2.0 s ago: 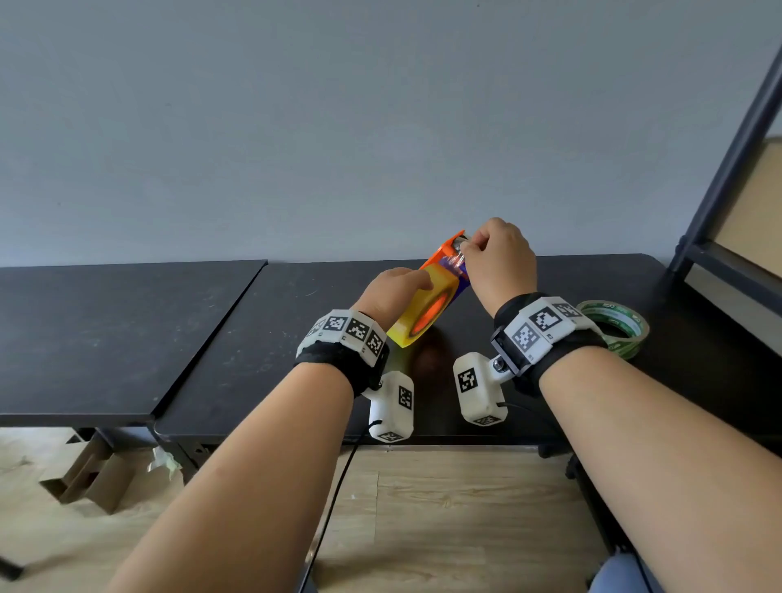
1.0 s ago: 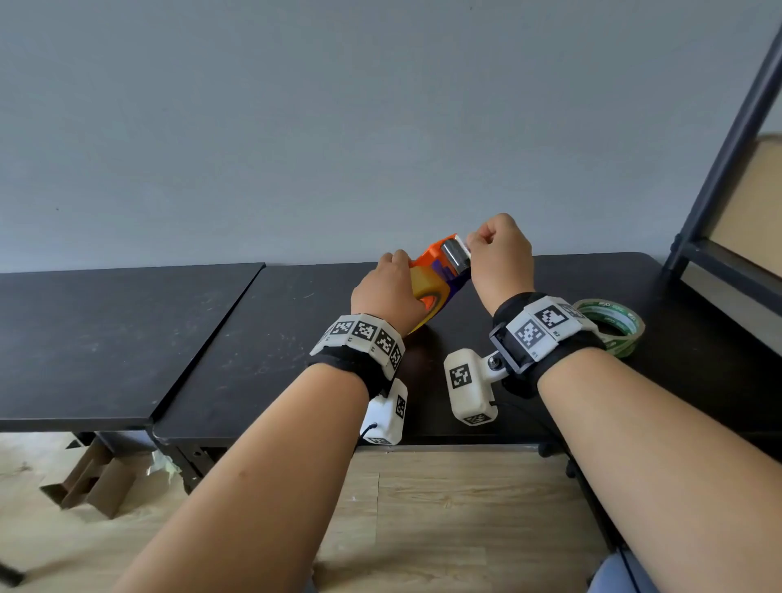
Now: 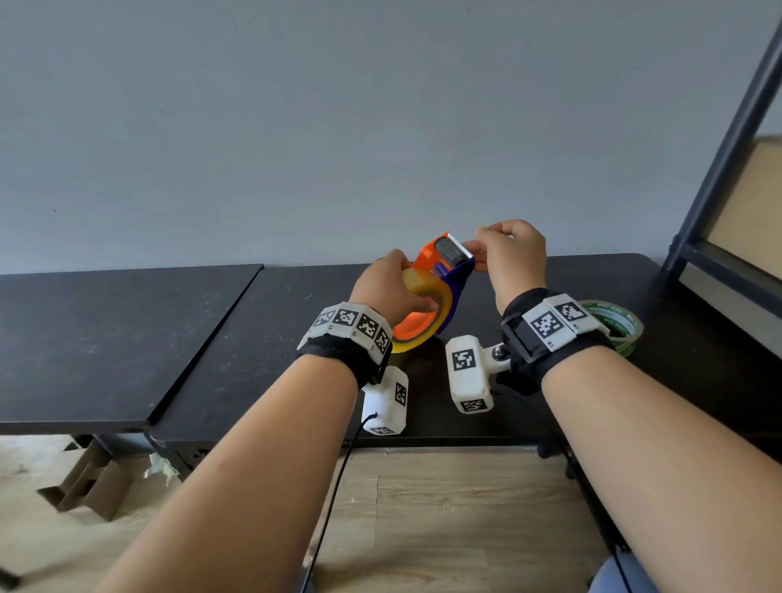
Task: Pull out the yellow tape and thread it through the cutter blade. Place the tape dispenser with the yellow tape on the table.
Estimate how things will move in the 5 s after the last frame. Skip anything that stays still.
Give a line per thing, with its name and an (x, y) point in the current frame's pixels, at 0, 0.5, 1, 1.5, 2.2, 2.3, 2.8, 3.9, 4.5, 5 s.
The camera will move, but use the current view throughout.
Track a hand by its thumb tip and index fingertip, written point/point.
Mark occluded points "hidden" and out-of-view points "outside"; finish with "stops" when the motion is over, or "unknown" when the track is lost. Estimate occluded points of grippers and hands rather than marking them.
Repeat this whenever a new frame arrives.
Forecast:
orange and blue tape dispenser with yellow tape: (429, 295) (429, 296) (427, 298) (423, 298) (414, 296) (414, 297) (415, 298) (421, 300) (431, 295) (441, 274)
left hand: (437, 304)/(412, 268) (435, 307)/(415, 273) (431, 304)/(413, 275) (430, 305)/(411, 275) (424, 305)/(405, 275) (424, 305)/(405, 275) (422, 303)/(403, 276) (433, 302)/(416, 275) (448, 303)/(445, 277) (428, 261)/(415, 220)
right hand: (482, 235)/(482, 231) (475, 252)/(474, 248) (469, 259)/(470, 255) (464, 261)/(454, 254) (449, 239)/(440, 250) (445, 241)/(439, 250) (445, 251)/(440, 253) (477, 303)/(452, 278) (456, 327)/(446, 302) (454, 305)/(458, 280)

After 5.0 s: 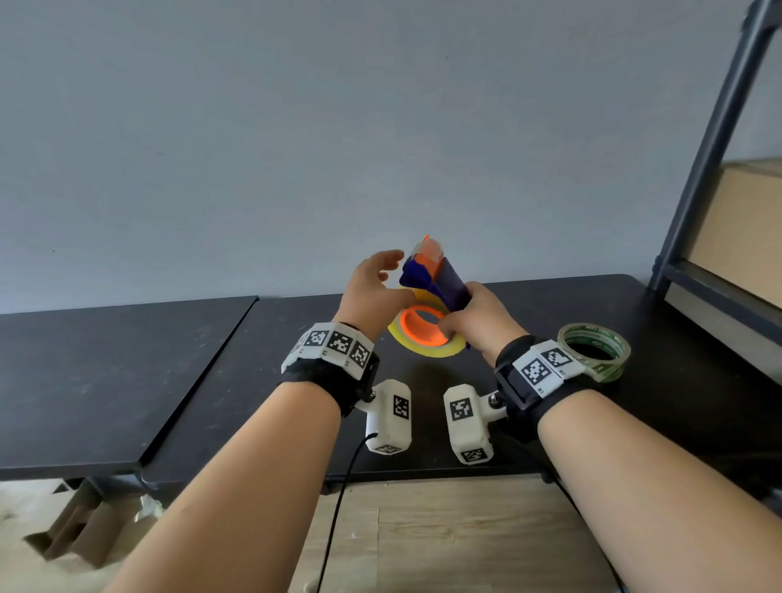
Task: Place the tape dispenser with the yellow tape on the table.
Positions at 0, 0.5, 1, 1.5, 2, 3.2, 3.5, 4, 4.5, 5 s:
orange and blue tape dispenser with yellow tape: (430, 303) (430, 303) (416, 309) (408, 313) (415, 314) (422, 322) (425, 328) (420, 328) (434, 333) (433, 329)
green patterned tape roll: (594, 352) (594, 352) (594, 352) (594, 352) (594, 352) (594, 352) (594, 352) (594, 352) (594, 352) (580, 342)
left hand: (416, 292)/(403, 252) (410, 263)/(402, 249) (377, 261)/(382, 281) (356, 254)/(361, 258) (371, 263)/(380, 268) (383, 322)/(395, 315) (384, 345)/(395, 328) (377, 347)/(383, 335) (429, 339)/(442, 322) (457, 332)/(459, 324)
right hand: (444, 333)/(447, 308) (434, 329)/(446, 308) (399, 307)/(421, 319) (399, 305)/(415, 325) (403, 300)/(418, 322) (430, 333)/(424, 329) (422, 341)/(433, 338) (435, 330)/(434, 296) (515, 329)/(514, 309) (568, 353)/(559, 354)

